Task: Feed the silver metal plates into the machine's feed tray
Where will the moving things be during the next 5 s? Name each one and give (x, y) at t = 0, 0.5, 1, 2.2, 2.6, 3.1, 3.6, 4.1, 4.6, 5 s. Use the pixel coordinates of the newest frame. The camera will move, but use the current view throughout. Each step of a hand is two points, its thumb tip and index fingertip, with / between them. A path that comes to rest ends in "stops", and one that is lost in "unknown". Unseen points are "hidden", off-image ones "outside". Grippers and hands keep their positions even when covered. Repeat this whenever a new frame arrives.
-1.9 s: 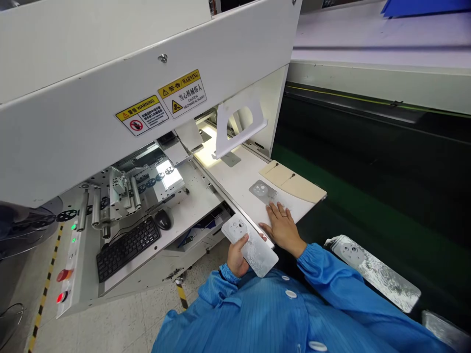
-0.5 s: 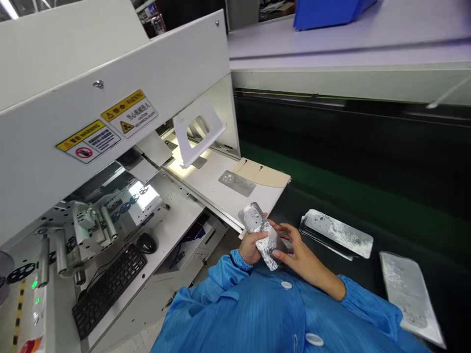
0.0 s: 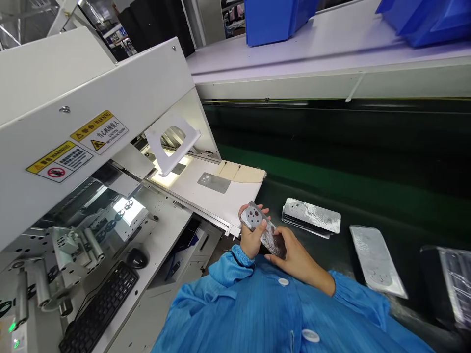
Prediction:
stack of silver metal plates: (263, 230) (262, 230) (265, 236) (272, 229) (271, 232) (269, 232) (264, 238) (253, 229) (253, 234) (247, 240)
left hand: (264, 221)/(249, 206) (265, 228)/(273, 221) (261, 230)/(258, 216) (256, 222)/(257, 216) (261, 225)/(261, 216) (256, 221)/(259, 217) (255, 226)/(267, 221) (245, 222)/(253, 212) (251, 228)/(238, 208) (237, 221)/(227, 209)
right hand: (268, 254)/(273, 237) (265, 252)/(272, 232) (268, 247)/(271, 230) (286, 238)/(285, 231) (283, 245)/(281, 237) (283, 241)/(281, 232) (272, 243)/(268, 231) (257, 264)/(264, 222) (255, 259)/(258, 226) (259, 247)/(262, 238)

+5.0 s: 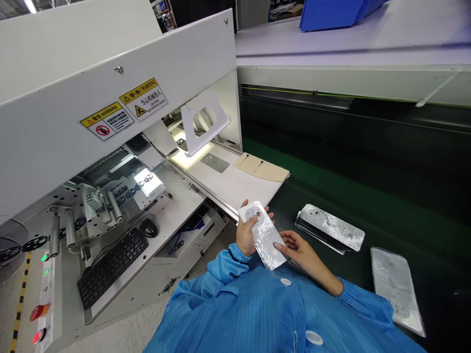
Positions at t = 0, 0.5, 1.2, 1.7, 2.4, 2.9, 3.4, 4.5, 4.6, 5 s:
stack of silver metal plates: (263, 234) (243, 231) (229, 225) (229, 226) (229, 227) (229, 228) (235, 224) (326, 223) (328, 224) (338, 230)
silver metal plate: hidden (254, 222) (242, 185) (243, 181) (242, 178) (242, 178) (237, 173) stops
left hand: (258, 214)/(247, 201) (240, 214)/(234, 207) (221, 210)/(222, 205) (221, 211)/(222, 206) (221, 213)/(222, 208) (221, 212)/(221, 208) (226, 208)/(224, 200) (310, 236)/(311, 219) (311, 236)/(318, 220) (314, 233)/(329, 220)
right hand: (275, 244)/(277, 237) (266, 224)/(270, 231) (238, 208)/(240, 195) (242, 204)/(244, 190) (244, 201)/(243, 186) (242, 201)/(242, 187) (245, 219)/(245, 209) (341, 244)/(337, 227) (341, 245)/(337, 228) (353, 244)/(359, 228)

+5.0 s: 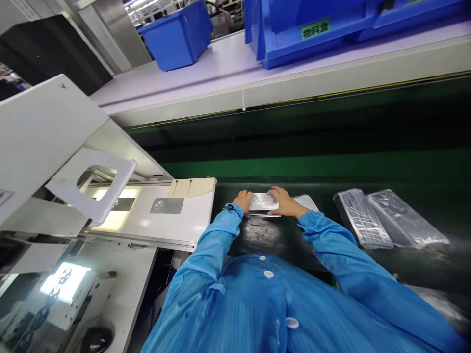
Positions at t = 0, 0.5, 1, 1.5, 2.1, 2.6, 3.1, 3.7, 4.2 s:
stack of silver metal plates: (306, 204) (310, 217) (309, 215) (295, 221) (249, 225) (252, 225) (250, 226) (251, 223) (252, 218)
left hand: (251, 216)/(253, 200) (270, 246)/(267, 238) (265, 253)/(263, 245) (277, 247)/(271, 225) (248, 233)/(246, 225) (250, 234)/(251, 224) (249, 237)/(246, 223) (249, 236)/(245, 222) (251, 232)/(248, 221)
right hand: (274, 207)/(272, 193) (303, 227)/(321, 219) (303, 226)/(324, 217) (291, 233)/(288, 229) (245, 228)/(243, 226) (250, 225)/(245, 227) (252, 228)/(244, 229) (247, 224)/(242, 225) (248, 219)/(245, 222)

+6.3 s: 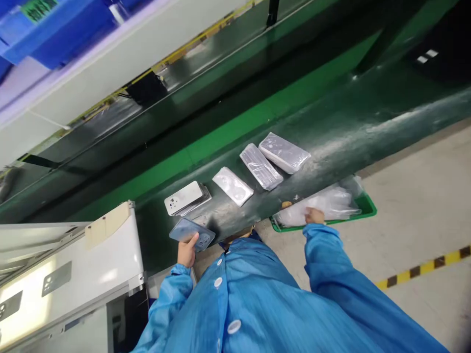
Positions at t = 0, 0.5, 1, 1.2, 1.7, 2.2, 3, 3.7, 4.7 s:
stack of silver metal plates: (192, 234) (197, 240) (195, 234) (186, 236) (133, 271) (89, 307) (89, 334) (82, 331) (79, 331)
silver metal plate: hidden hidden hidden hidden hidden hidden (22, 320) (17, 308) (3, 312)
left hand: (199, 233)/(197, 230) (203, 238)/(200, 236) (197, 234)/(198, 229) (186, 236)/(190, 230) (117, 288)/(130, 271) (73, 317)/(92, 281) (72, 337)/(90, 316) (66, 334)/(85, 312) (64, 336)/(84, 310)

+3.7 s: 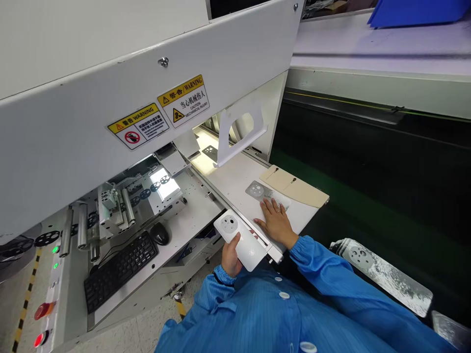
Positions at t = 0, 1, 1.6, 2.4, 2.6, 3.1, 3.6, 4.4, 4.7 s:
stack of silver metal plates: (241, 240) (240, 237) (270, 238) (292, 253) (294, 258) (300, 262) (291, 278) (284, 281) (284, 273)
silver metal plate: hidden hidden hidden hidden hidden hidden hidden (303, 273) (293, 272)
left hand: (241, 231)/(245, 227) (239, 231)/(246, 226) (271, 238)/(270, 227) (271, 248)/(275, 245) (281, 257)/(279, 245) (278, 257)/(283, 250) (279, 263)/(283, 256) (286, 269)/(275, 244) (282, 262)/(276, 244)
right hand: (255, 217)/(260, 203) (249, 210)/(257, 197) (278, 246)/(280, 238) (319, 260)/(313, 257) (320, 267)/(312, 259) (327, 274)/(320, 261) (311, 292)/(310, 287) (315, 286)/(318, 268) (306, 297)/(303, 271)

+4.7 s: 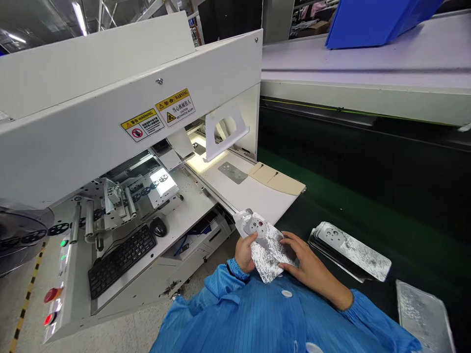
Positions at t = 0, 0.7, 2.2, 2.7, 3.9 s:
stack of silver metal plates: (262, 244) (245, 239) (243, 234) (257, 223) (366, 254)
silver metal plate: (268, 241) (270, 206) (263, 192) (264, 187) (264, 187)
left hand: (258, 232)/(256, 222) (245, 227)/(248, 218) (244, 228)/(247, 217) (260, 224)/(262, 213) (323, 250)/(345, 241)
right hand: (279, 262)/(278, 243) (286, 206)/(282, 204) (251, 208)/(256, 196) (264, 255)/(267, 229) (374, 276)/(373, 257)

